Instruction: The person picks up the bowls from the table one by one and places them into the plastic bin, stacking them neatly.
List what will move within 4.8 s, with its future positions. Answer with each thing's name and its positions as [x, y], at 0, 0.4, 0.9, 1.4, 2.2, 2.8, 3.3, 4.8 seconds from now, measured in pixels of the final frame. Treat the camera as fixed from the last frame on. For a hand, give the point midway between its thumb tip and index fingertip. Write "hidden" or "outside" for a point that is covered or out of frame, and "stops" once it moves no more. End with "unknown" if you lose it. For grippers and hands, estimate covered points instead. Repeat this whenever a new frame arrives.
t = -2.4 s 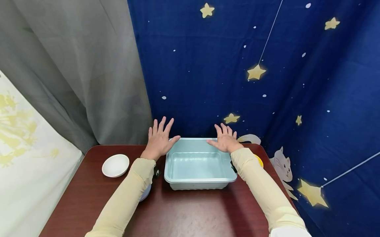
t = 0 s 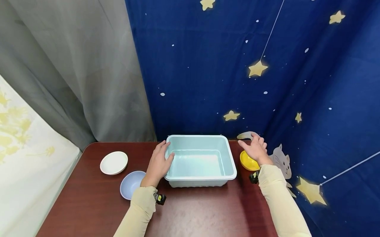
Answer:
yellow bowl: [250, 161] [250, 161] [250, 161] [250, 160] [249, 157] [250, 157] [249, 148] [224, 133]
right hand: [243, 137] [249, 144] [252, 152] [252, 157] [247, 159] [248, 159] [247, 148] [220, 134]

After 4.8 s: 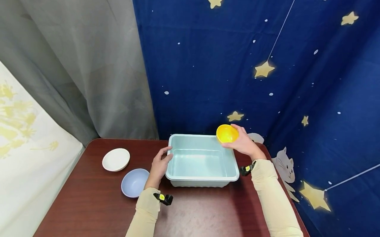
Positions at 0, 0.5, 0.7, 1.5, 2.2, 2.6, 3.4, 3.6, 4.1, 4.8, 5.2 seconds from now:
yellow bowl: [227, 134] [215, 138] [211, 141] [203, 146] [198, 150] [195, 152] [195, 157] [195, 158] [196, 159] stops
right hand: [223, 134] [210, 138] [207, 141] [199, 147] [195, 152] [192, 154] [191, 158] stops

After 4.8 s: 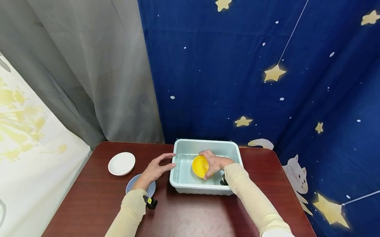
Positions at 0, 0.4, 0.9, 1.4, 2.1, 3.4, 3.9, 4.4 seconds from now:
left hand: [171, 160] [172, 161] [170, 158] [162, 159] [147, 168] [145, 182] stops
right hand: [198, 167] [198, 166] [202, 160] [211, 155] [228, 155] [236, 162] stops

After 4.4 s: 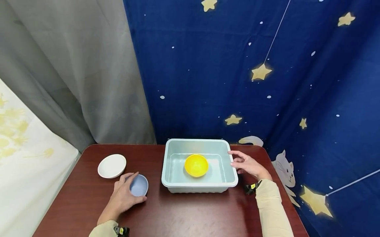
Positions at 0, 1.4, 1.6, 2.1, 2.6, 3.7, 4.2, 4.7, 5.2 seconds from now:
lavender-blue bowl: [136, 187] [139, 167] [143, 165] [156, 151] [167, 146] [190, 147] [197, 149] [202, 156] [203, 159]
left hand: [139, 185] [140, 166] [145, 163] [159, 151] [170, 147] [193, 148] [199, 151] [204, 158] [205, 161]

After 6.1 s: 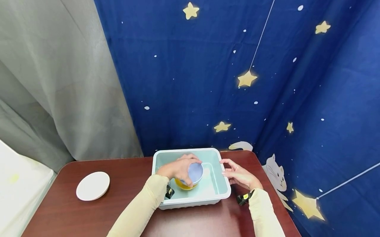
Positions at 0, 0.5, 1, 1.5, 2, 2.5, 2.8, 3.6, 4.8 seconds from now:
left hand: [194, 176] [193, 178] [192, 181] [192, 180] [193, 180] [193, 179] [195, 170] [187, 148] [122, 145]

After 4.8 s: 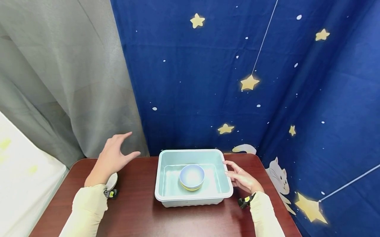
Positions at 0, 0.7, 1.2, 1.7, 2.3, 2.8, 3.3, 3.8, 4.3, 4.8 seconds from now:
white bowl: [106, 182] [106, 182] [106, 182] [106, 182] [106, 180] [107, 179] [106, 178] [109, 174] [117, 165] [130, 154]
left hand: [131, 142] [102, 153] [102, 165] [106, 172] [107, 176] [107, 177] [106, 176] [109, 170] [119, 162] [132, 154]

